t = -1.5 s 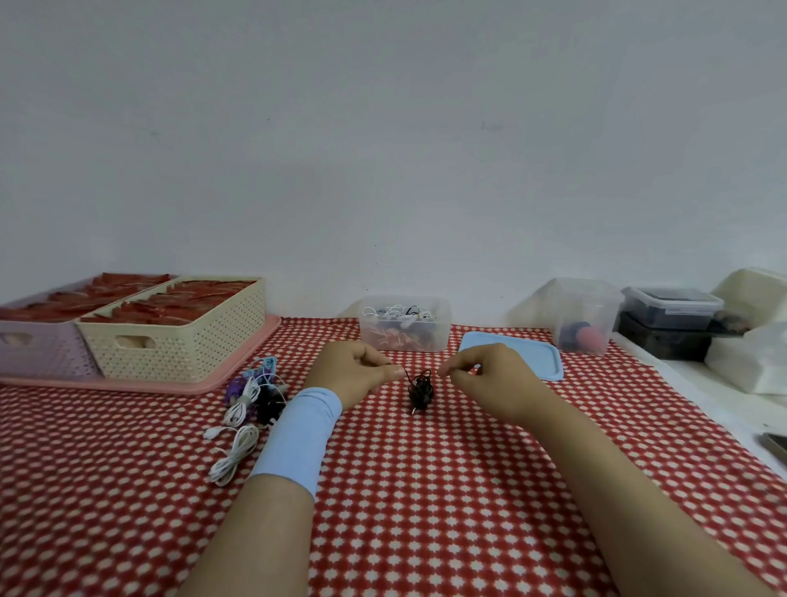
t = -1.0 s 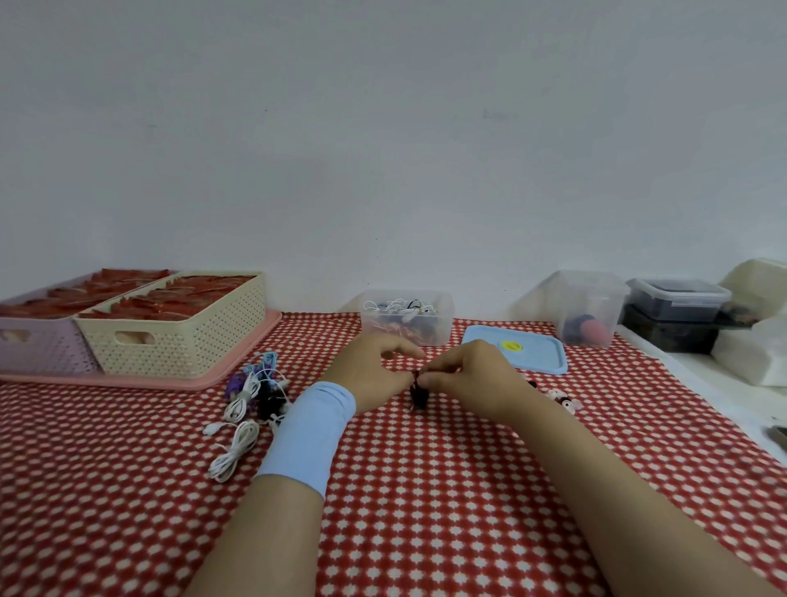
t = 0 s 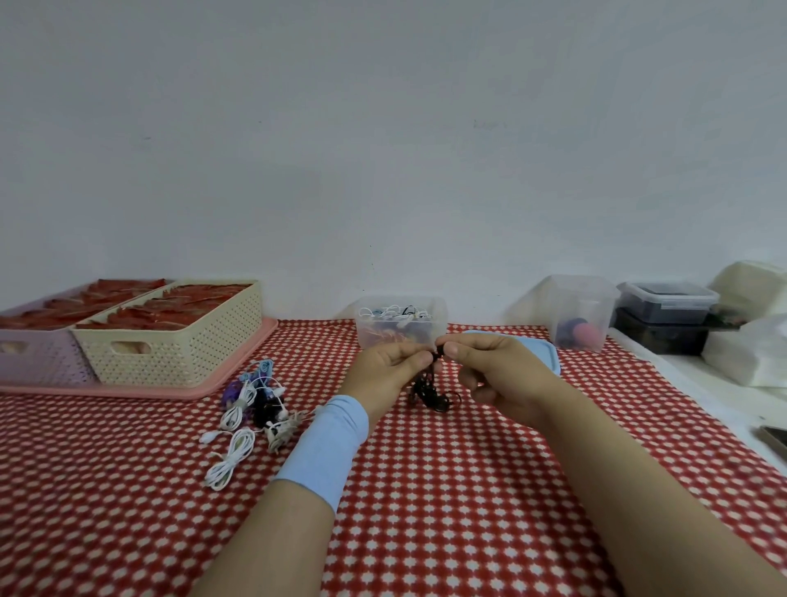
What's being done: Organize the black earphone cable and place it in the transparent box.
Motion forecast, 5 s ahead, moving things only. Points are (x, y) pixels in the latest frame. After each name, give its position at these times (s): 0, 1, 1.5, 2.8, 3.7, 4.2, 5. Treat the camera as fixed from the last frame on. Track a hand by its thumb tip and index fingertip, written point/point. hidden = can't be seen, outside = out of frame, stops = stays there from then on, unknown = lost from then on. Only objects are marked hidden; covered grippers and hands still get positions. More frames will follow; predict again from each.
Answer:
black earphone cable: (428, 391) (436, 396) (437, 407) (435, 409) (433, 402) (431, 401) (435, 407)
left hand: (430, 354)/(439, 346) (434, 352)/(451, 352) (444, 364)/(455, 373) (448, 369)/(450, 366) (438, 357)/(441, 360) (440, 373)/(437, 359) (438, 372)/(443, 358)
right hand: (444, 351)/(432, 349) (445, 353)/(428, 354) (446, 371)/(442, 369) (449, 370)/(436, 371) (444, 369)/(435, 359) (444, 369)/(438, 355) (447, 366)/(437, 366)

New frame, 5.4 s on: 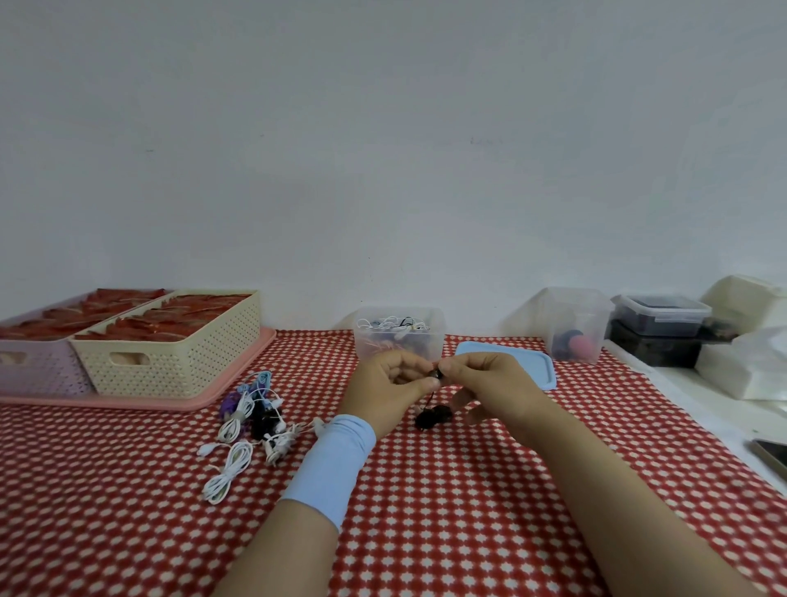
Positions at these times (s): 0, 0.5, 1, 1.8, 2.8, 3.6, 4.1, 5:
black earphone cable: (433, 415) (436, 415) (441, 415) (440, 417) (410, 413) (405, 334) (399, 319) (401, 320)
left hand: (436, 381)/(433, 369) (438, 384)/(434, 372) (431, 381)/(440, 361) (432, 378)/(444, 363) (408, 381)/(415, 369) (393, 338)/(398, 319) (381, 310)/(382, 302) (306, 347)/(317, 334)
right hand: (441, 361)/(433, 369) (437, 372)/(435, 373) (452, 358)/(441, 359) (443, 364)/(437, 372) (442, 417)/(438, 411) (423, 343)/(414, 338) (409, 310)/(407, 298) (323, 354)/(315, 361)

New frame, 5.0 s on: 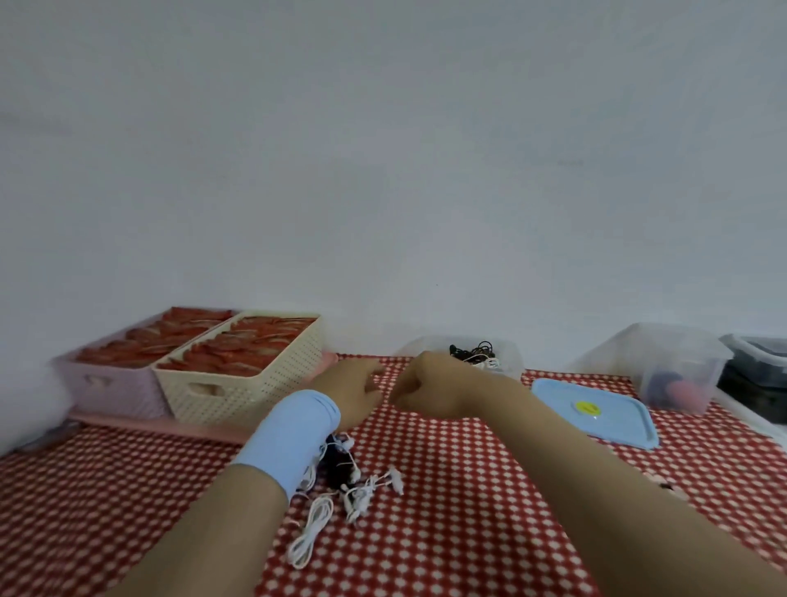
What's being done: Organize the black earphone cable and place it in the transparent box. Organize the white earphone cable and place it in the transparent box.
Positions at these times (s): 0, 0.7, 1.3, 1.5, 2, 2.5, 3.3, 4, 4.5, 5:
white earphone cable: (365, 495) (410, 458) (535, 469) (527, 469) (530, 477) (527, 475) (537, 479) (539, 482) (535, 484) (537, 491)
left hand: (378, 388)/(387, 372) (389, 430)/(393, 416) (522, 457)/(521, 455) (539, 421)/(548, 426) (575, 451)/(579, 445) (538, 425)/(551, 423) (553, 431)/(568, 449) (554, 434)/(554, 431) (542, 441)/(552, 425) (552, 452)/(555, 435)
right hand: (399, 400)/(388, 406) (424, 449)/(406, 442) (641, 435)/(626, 432) (648, 459)/(632, 459) (619, 477)/(613, 472) (561, 439)/(555, 444) (567, 436)/(551, 435) (565, 444)/(562, 438) (617, 421)/(608, 413) (624, 479)/(619, 469)

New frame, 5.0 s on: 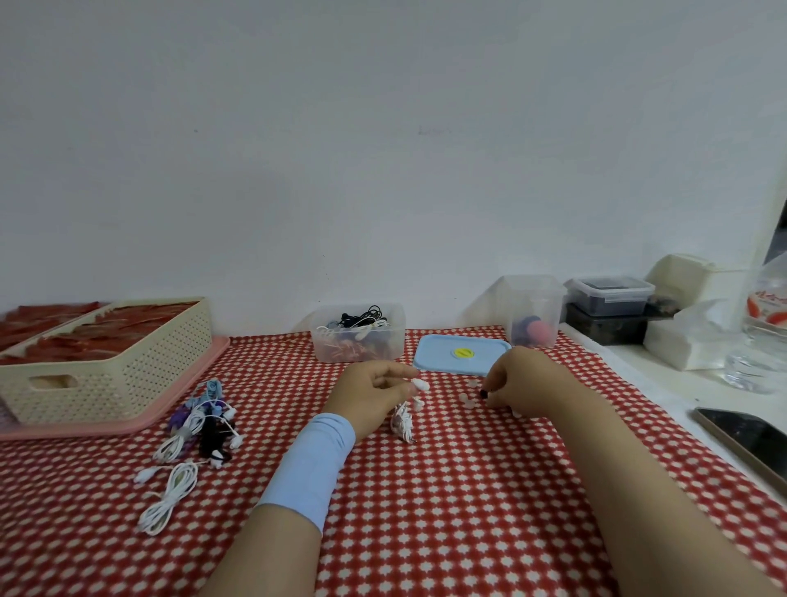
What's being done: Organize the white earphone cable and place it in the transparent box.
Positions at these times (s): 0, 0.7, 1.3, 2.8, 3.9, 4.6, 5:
left hand: (417, 385)/(419, 370) (405, 383)/(413, 379) (416, 369)/(418, 362) (415, 371)/(426, 369) (417, 377)/(423, 375) (418, 376)/(426, 381) (423, 386)/(423, 375)
right hand: (483, 401)/(481, 394) (437, 417)/(431, 416) (426, 360)/(419, 367) (430, 366)/(416, 372) (430, 375)/(421, 373) (427, 378)/(420, 369) (425, 375)/(426, 368)

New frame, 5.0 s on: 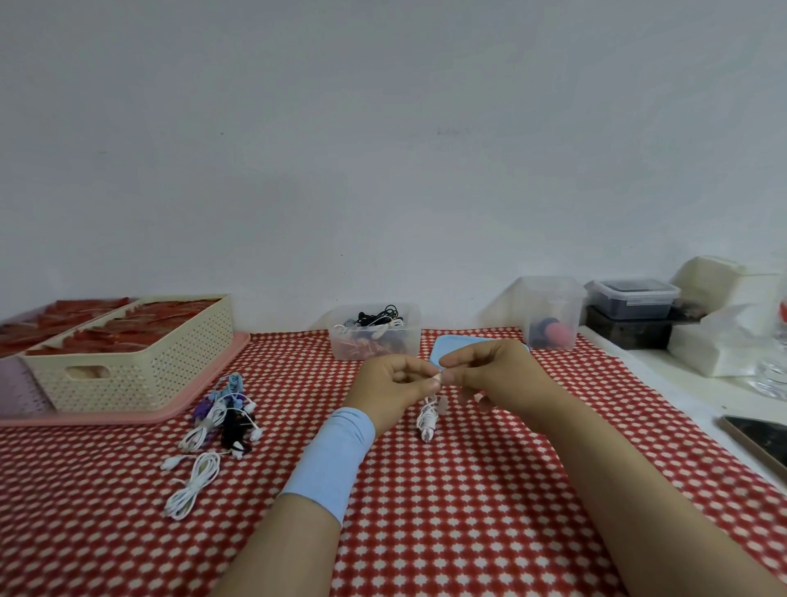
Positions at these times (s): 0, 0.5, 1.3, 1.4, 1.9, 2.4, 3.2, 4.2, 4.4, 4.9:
white earphone cable: (428, 416) (428, 404) (430, 413) (428, 402) (427, 390) (428, 409) (436, 404) (424, 404) (425, 399) (374, 313)
left hand: (439, 385)/(439, 374) (433, 369)/(438, 362) (433, 373)/(437, 368) (428, 367)/(431, 363) (426, 366)/(426, 350) (428, 376)/(425, 362) (430, 376)/(437, 362) (428, 368)/(436, 341) (424, 362)/(433, 350) (372, 296)/(370, 282)
right hand: (441, 375)/(442, 368) (455, 354)/(440, 364) (445, 367)/(440, 374) (445, 369)/(434, 371) (443, 362)/(433, 352) (445, 370)/(426, 372) (445, 354)/(434, 368) (429, 380)/(425, 380) (430, 386)/(428, 384) (377, 297)/(377, 301)

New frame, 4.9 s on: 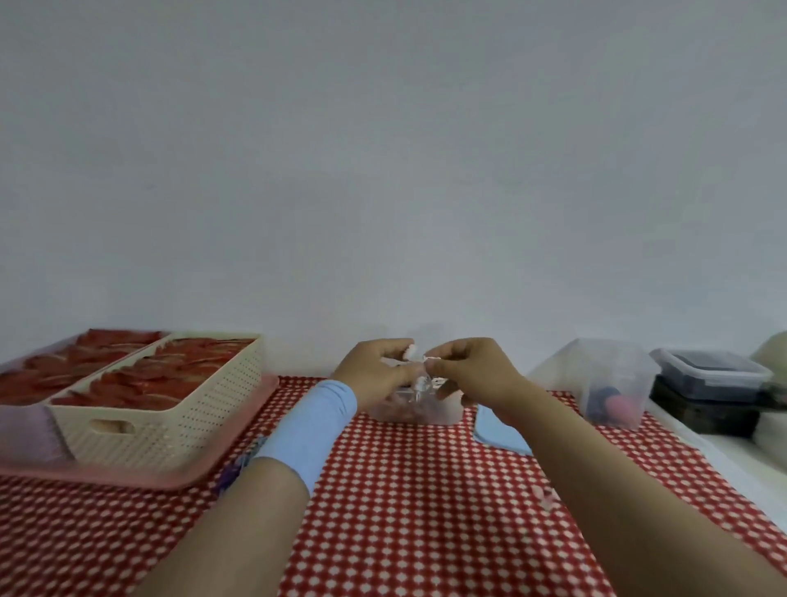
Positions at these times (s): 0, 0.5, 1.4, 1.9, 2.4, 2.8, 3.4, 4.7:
white earphone cable: (421, 379) (394, 379) stops
white earphone cable: (229, 507) (229, 507) (229, 507) (261, 500) (296, 423) (420, 415) (485, 477) (482, 489)
left hand: (422, 364)/(418, 344) (376, 365)/(378, 346) (236, 485)/(258, 435) (268, 495)/(250, 494) (285, 427)/(288, 417) (417, 426)/(400, 439) (466, 456)/(464, 424) (488, 452)/(496, 484)
right hand: (426, 364)/(425, 368) (400, 360)/(400, 356) (263, 458)/(263, 438) (293, 450)/(292, 451) (290, 445)/(288, 408) (419, 432)/(444, 454) (573, 465)/(566, 461) (509, 464)/(504, 469)

